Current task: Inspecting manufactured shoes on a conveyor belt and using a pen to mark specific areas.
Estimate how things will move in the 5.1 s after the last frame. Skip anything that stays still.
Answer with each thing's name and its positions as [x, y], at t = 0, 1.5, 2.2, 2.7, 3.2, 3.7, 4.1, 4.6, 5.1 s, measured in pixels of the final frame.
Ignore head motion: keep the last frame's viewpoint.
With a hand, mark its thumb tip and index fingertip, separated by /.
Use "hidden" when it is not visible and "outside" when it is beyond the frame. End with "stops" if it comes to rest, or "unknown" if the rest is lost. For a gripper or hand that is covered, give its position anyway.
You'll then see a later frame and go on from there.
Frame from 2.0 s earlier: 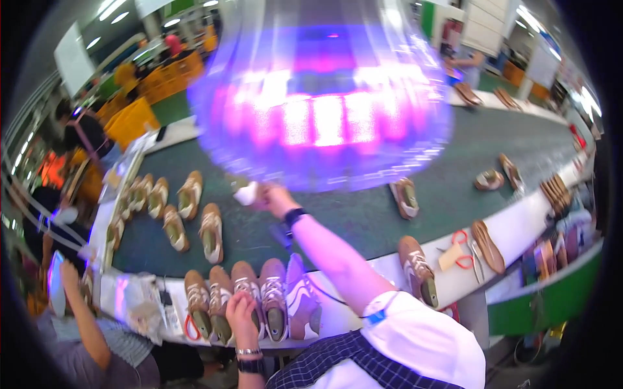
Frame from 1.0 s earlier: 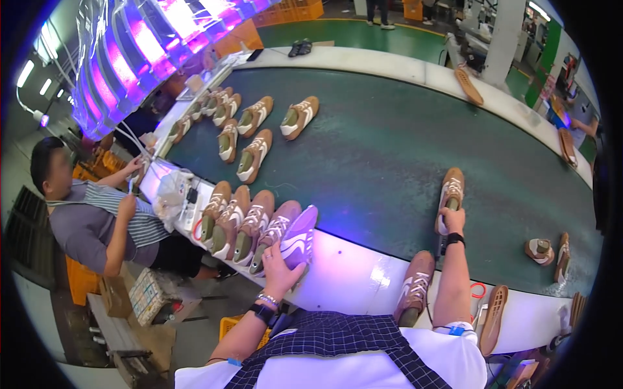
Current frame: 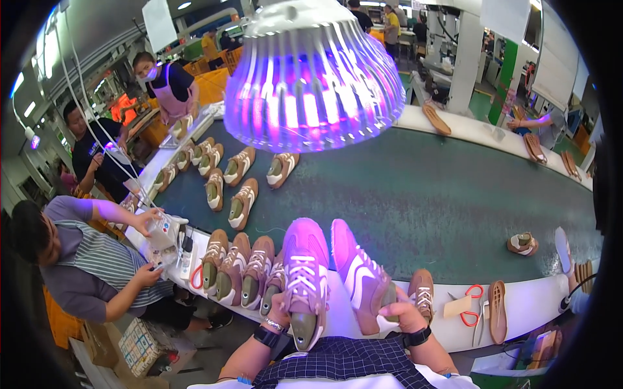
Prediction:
brown sneaker with white stripes: [306, 280] [285, 267] [290, 268] [297, 280] [252, 196] stops
brown sneaker with white stripes: [362, 277] [383, 263] [386, 267] [385, 276] [355, 262] [321, 207] [301, 175] stops
brown sneaker with white stripes: [523, 244] [523, 244] [523, 244] [523, 244] [523, 244] [523, 244] [523, 244] [517, 242] [505, 241]
left hand: [289, 289]/[317, 283] [272, 271]/[281, 262] [281, 271]/[289, 262] [281, 279]/[289, 266] [253, 219]/[254, 218] [273, 275]/[270, 265] [279, 272]/[275, 261] [289, 276]/[275, 269] [274, 293]/[256, 279]
right hand: [386, 312]/[373, 281] [391, 263]/[385, 252] [392, 266]/[384, 257] [394, 274]/[383, 261] [361, 249]/[344, 243] [315, 222]/[311, 224] [475, 254]/[475, 256] [500, 234]/[509, 254] [495, 248]/[500, 252]

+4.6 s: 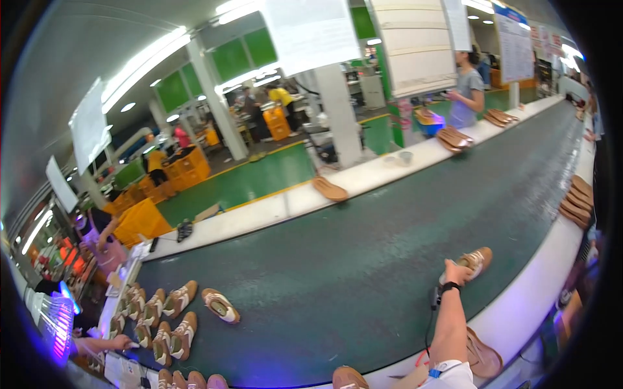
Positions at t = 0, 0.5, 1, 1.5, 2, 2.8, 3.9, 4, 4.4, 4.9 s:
brown sneaker with white stripes: [217, 382] [217, 382] outside outside outside outside outside outside outside outside
brown sneaker with white stripes: [469, 265] [451, 275] [339, 367] outside outside outside outside outside outside outside
right hand: [448, 262]/[471, 272] [448, 281]/[459, 277] [372, 371]/[362, 358] outside outside outside outside/[278, 383] outside/[287, 381] unknown

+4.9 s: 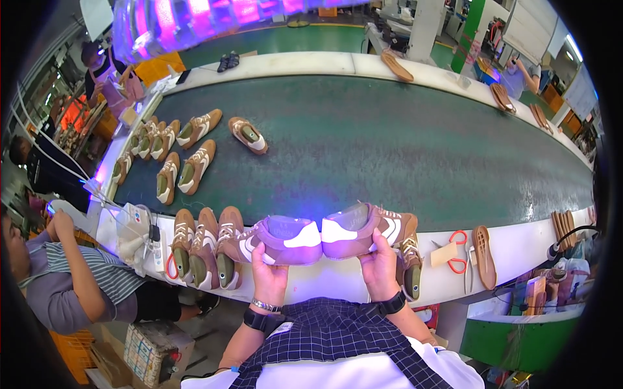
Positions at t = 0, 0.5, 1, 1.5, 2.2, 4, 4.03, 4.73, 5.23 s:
brown sneaker with white stripes: [270, 241] [269, 242] [287, 262] [299, 270] stops
brown sneaker with white stripes: [369, 230] [368, 232] [371, 254] [374, 261] [372, 259] [372, 218] [373, 219] [366, 229] [366, 228]
brown sneaker with white stripes: [230, 247] [230, 247] [230, 247] [230, 240] [263, 246] [271, 244] [269, 243] [264, 242] [264, 241]
left hand: [261, 242]/[267, 232] [259, 242]/[262, 230] [281, 249]/[296, 244] [231, 260]/[217, 255] [268, 266]/[256, 247] [256, 252]/[263, 231] [254, 250]/[261, 231] stops
right hand: [378, 231]/[372, 221] [378, 231]/[376, 221] [385, 252]/[369, 250] [386, 253]/[362, 261] [380, 252]/[360, 257] [383, 226]/[374, 211] [383, 227]/[374, 212] [375, 234]/[366, 222] [374, 234]/[366, 221]

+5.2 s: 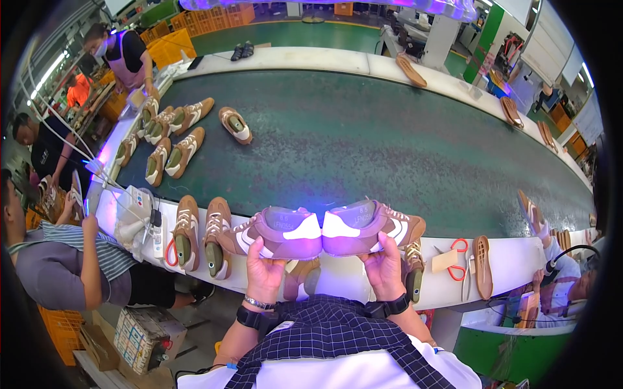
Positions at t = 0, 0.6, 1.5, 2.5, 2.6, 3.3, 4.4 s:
brown sneaker with white stripes: [373, 229] [376, 232] [345, 264] stops
brown sneaker with white stripes: [272, 233] [264, 236] [246, 253] [255, 250] [256, 248] [273, 224] [274, 235]
brown sneaker with white stripes: hidden hidden [426, 200] [424, 185] [425, 184] [377, 222] [379, 229]
left hand: [259, 240]/[268, 227] [259, 240]/[260, 225] [228, 252]/[256, 245] [237, 246]/[257, 238] [237, 244]/[255, 234] [262, 230]/[269, 215] [264, 237]/[291, 227]
right hand: [383, 234]/[375, 221] [382, 237]/[376, 224] [366, 254]/[354, 249] [423, 198]/[422, 189] [426, 194]/[418, 187] [380, 226]/[367, 216] [393, 239]/[359, 232]

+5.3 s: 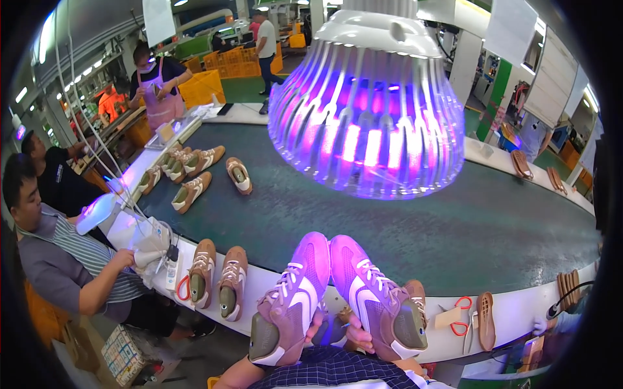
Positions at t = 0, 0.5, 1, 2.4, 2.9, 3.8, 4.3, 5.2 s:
brown sneaker with white stripes: [312, 311] [312, 311] [312, 311] [312, 311] [311, 304] [288, 302] [281, 281] [277, 285]
brown sneaker with white stripes: hidden hidden hidden [357, 315] [360, 310] [351, 298] [378, 278] [374, 285]
brown sneaker with white stripes: [291, 300] [251, 245] [226, 221] stops
brown sneaker with white stripes: [232, 283] [232, 283] [232, 283] [247, 291] [254, 301] stops
brown sneaker with white stripes: [378, 297] [361, 298] [285, 215] [236, 182] stops
left hand: [282, 315]/[314, 316] [270, 235]/[280, 243] [260, 302]/[272, 301] [249, 315]/[233, 295] [310, 306]/[313, 301] [277, 292]/[311, 301] [264, 285]/[276, 271] [270, 289]/[277, 278]
right hand: [391, 284]/[357, 318] [381, 283]/[350, 314] [295, 212]/[281, 203] [353, 316]/[366, 310] [362, 311]/[362, 304] [372, 290]/[323, 307] [388, 283]/[379, 267] [377, 287]/[369, 276]

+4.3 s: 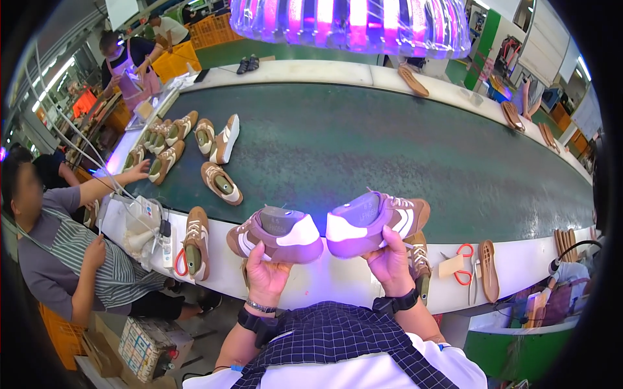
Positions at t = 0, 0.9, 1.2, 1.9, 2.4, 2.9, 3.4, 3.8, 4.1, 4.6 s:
brown sneaker with white stripes: [275, 236] [273, 242] [271, 242] [259, 180] [237, 163] stops
brown sneaker with white stripes: [378, 224] [374, 232] [377, 232] [337, 225] [259, 137] stops
brown sneaker with white stripes: [247, 270] [247, 270] [247, 270] [247, 270] [248, 257] [270, 255] [289, 251] [294, 248] [301, 249] [293, 243]
brown sneaker with white stripes: [419, 265] [419, 265] [419, 265] [419, 265] [419, 265] [415, 266] [360, 243] [352, 245] [356, 248] [355, 232]
left hand: [259, 243]/[270, 227] [266, 247]/[273, 235] [268, 247]/[271, 234] [238, 175]/[255, 173] [251, 268]/[241, 261] [257, 281]/[250, 257] [268, 290]/[270, 252] [274, 295]/[278, 249] [275, 294]/[280, 248] [283, 284]/[278, 232]
right hand: [388, 229]/[377, 213] [377, 234]/[367, 224] [377, 237]/[369, 226] [359, 212]/[329, 219] [312, 217]/[309, 216] [411, 284]/[425, 273] [383, 271]/[366, 245] [376, 276]/[355, 247] [378, 280]/[359, 249] [367, 273]/[365, 241]

